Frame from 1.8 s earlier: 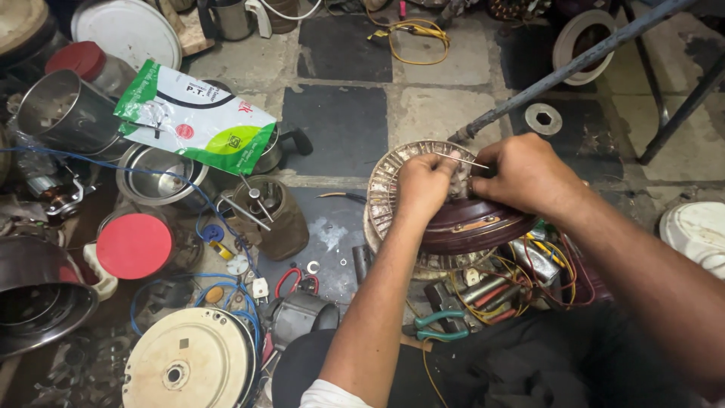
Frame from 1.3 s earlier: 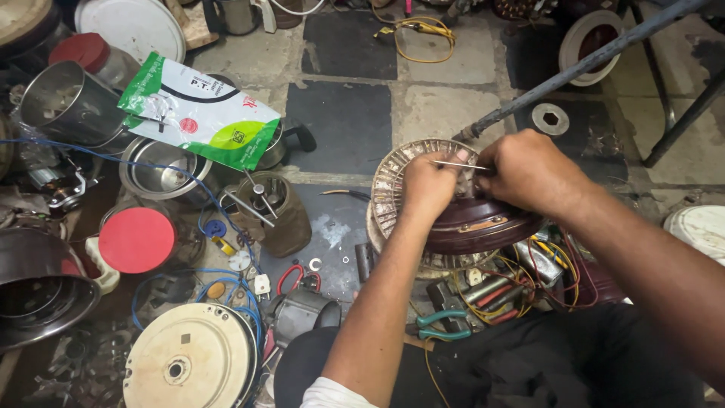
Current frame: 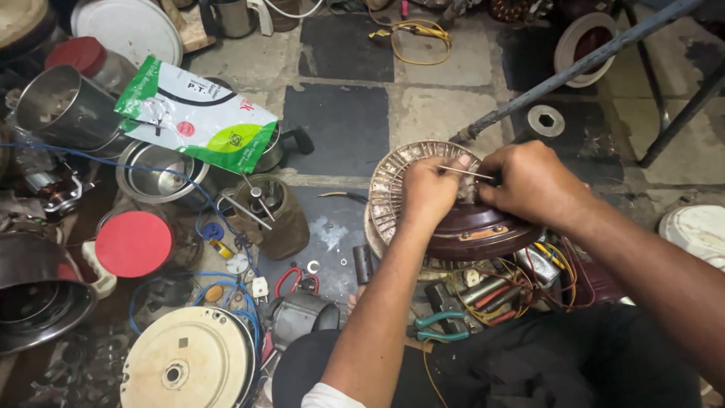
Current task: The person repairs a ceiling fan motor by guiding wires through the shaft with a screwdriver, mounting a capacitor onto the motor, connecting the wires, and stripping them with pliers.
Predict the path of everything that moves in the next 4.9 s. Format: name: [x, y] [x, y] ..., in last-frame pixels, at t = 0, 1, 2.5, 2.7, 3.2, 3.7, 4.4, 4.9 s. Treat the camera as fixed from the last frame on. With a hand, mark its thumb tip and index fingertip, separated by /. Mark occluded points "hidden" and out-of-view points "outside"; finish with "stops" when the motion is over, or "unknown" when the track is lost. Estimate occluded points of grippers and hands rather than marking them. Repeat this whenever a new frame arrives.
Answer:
green-handled screwdriver: [487, 177] [487, 182] [502, 171] stops
right hand: [483, 194]/[482, 172] [481, 191]/[480, 176] [486, 182]/[495, 160] [478, 182]/[480, 166] [474, 182]/[481, 163] [474, 181]/[483, 163] [472, 180]/[482, 162] [487, 186]/[493, 168]

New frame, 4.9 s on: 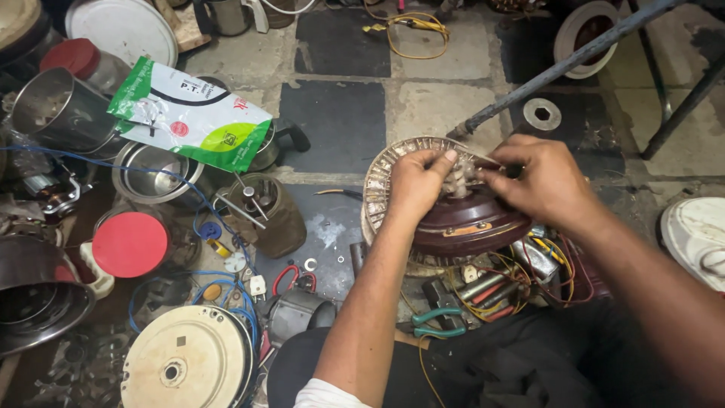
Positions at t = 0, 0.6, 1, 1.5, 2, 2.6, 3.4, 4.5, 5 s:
green-handled screwdriver: [494, 162] [480, 169] [478, 170] [482, 172] [482, 171] [483, 171] [478, 168] [472, 173] [530, 155]
right hand: [482, 179]/[488, 161] [466, 188]/[471, 175] [473, 184]/[474, 173] [475, 186]/[476, 172] [475, 183]/[478, 170] [470, 183]/[477, 173] [466, 174]/[476, 178] [465, 183]/[473, 174] [531, 181]/[531, 153]

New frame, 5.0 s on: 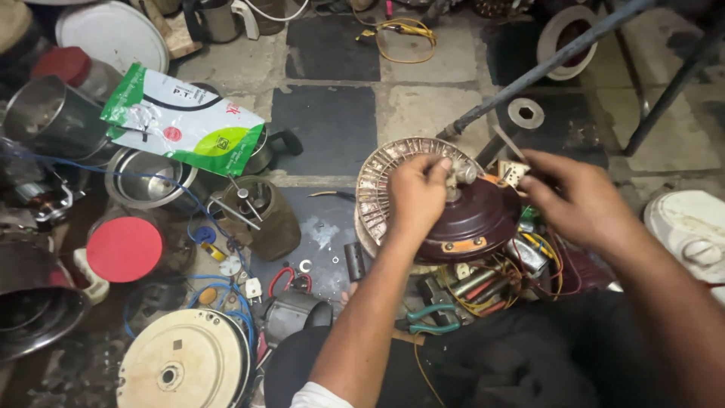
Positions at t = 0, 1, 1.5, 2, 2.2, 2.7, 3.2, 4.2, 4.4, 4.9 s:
maroon ceiling fan motor: [467, 215] [461, 194] [456, 197] [453, 199] [446, 197] [443, 207] [445, 216] [450, 207] [456, 205] [459, 204]
green-handled screwdriver: [522, 156] [500, 225] [497, 223] [490, 219] [508, 212] [495, 149] [488, 149] [498, 208] [500, 215] [499, 207]
silver cylindrical capacitor: hidden [450, 166] [450, 166] [450, 166] [450, 166] [457, 170] [443, 189] [455, 175] stops
left hand: [449, 160]/[446, 158] [455, 192]/[446, 160] [459, 191]/[446, 161] [449, 201]/[424, 174] [409, 193]/[392, 175] [416, 200]/[397, 183] [420, 194]/[409, 182] [456, 218]/[452, 160] stops
right hand: [523, 183]/[524, 155] [492, 233]/[488, 210] [488, 232]/[488, 208] [488, 233]/[485, 208] [498, 220]/[500, 207] [478, 158]/[469, 161] [470, 154]/[465, 172] [508, 223]/[498, 205] [506, 227]/[497, 209] [506, 220]/[497, 203]

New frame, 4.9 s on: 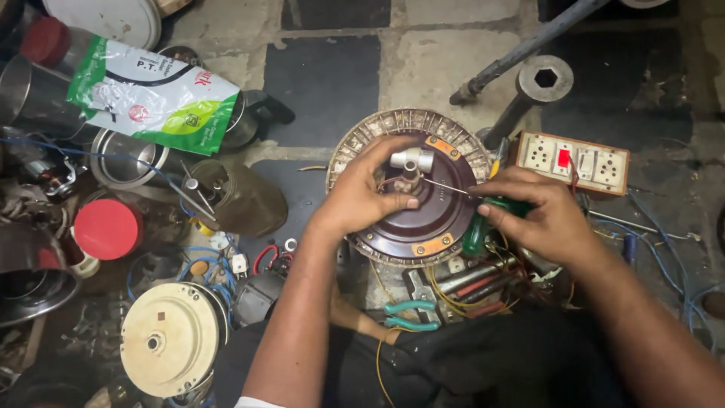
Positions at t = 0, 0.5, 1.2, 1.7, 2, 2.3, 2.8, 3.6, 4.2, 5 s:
maroon ceiling fan motor: [417, 196] [414, 200] [413, 199] [408, 199] [409, 199] [411, 196] [409, 196] [409, 200] [424, 188] [427, 178]
green-handled screwdriver: [478, 197] [477, 186] [472, 178] [479, 183] [474, 183] [472, 184] [452, 187] [458, 182] [533, 207] [490, 206]
left hand: [417, 210]/[417, 141] [415, 210]/[418, 144] [410, 212]/[416, 144] [408, 211]/[411, 143] [409, 211]/[413, 143] [410, 210]/[414, 143] [411, 210]/[415, 143] [412, 207]/[414, 143] [403, 203]/[391, 146] [424, 205]/[406, 187]
right hand: [483, 214]/[477, 192] [486, 187]/[472, 178] [483, 191]/[472, 170] [481, 193]/[472, 179] [480, 195]/[474, 182] [478, 190]/[476, 188] [485, 212]/[439, 190] [475, 192]/[452, 175] [502, 219]/[501, 200] [454, 211]/[461, 208]

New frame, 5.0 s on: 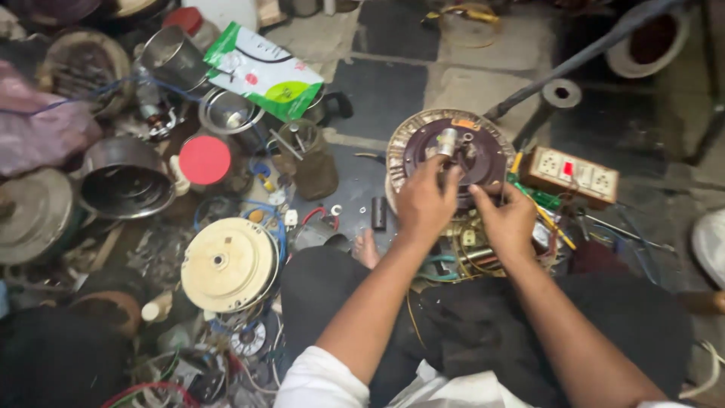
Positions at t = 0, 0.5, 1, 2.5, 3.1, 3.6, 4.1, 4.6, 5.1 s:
maroon ceiling fan motor: [457, 162] [452, 167] [462, 162] [462, 146] [473, 161] [474, 164] [469, 166] [477, 182] [476, 168]
green-handled screwdriver: [503, 190] [507, 214] hidden hidden hidden hidden hidden hidden hidden
silver cylindrical capacitor: [447, 143] [447, 143] [447, 143] [447, 143] [467, 157] [470, 160] [470, 166] [481, 173] [493, 155]
left hand: [456, 171]/[443, 159] [444, 188]/[439, 180] [437, 194]/[431, 183] [464, 191]/[459, 188] [467, 158]/[458, 135] [467, 158]/[465, 139] [463, 142]/[458, 144] [484, 140]/[479, 136] [496, 130]/[491, 129]
right hand: [474, 190]/[479, 192] [492, 217]/[492, 220] [482, 190]/[487, 171] [469, 160]/[476, 163] [486, 179]/[484, 181] [480, 184]/[484, 182] [463, 176]/[484, 175] [474, 182]/[490, 181] [481, 162]/[490, 160]

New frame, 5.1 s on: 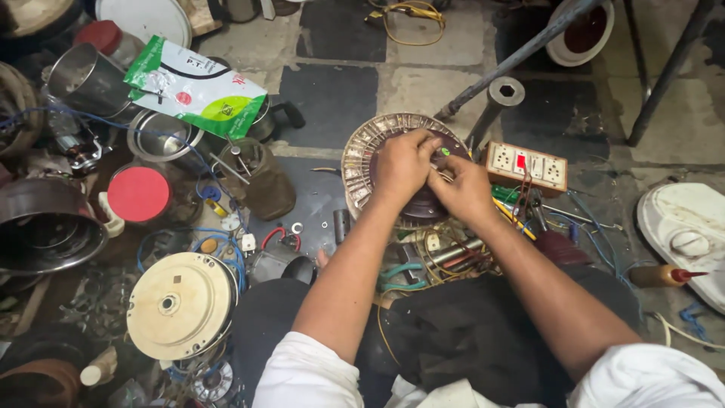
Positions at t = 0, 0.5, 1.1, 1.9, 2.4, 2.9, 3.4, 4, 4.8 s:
maroon ceiling fan motor: [424, 179] [425, 171] [420, 146] stops
silver cylindrical capacitor: [437, 168] [458, 176] [498, 196] [488, 201] [484, 203] hidden hidden hidden hidden
left hand: [438, 140]/[433, 139] [427, 136]/[420, 131] [505, 207]/[495, 184] [492, 154]/[486, 154] [486, 163]/[476, 164] [485, 166]/[481, 164] [494, 163]/[486, 158] [489, 163]/[485, 160] [489, 158]/[486, 157]
right hand: [428, 172]/[437, 169] [465, 193]/[472, 168] [541, 158]/[531, 156] [514, 153]/[518, 155] [504, 168]/[501, 168] [505, 158]/[511, 160] [505, 162]/[507, 160] [511, 162]/[511, 157] [509, 149]/[509, 150]

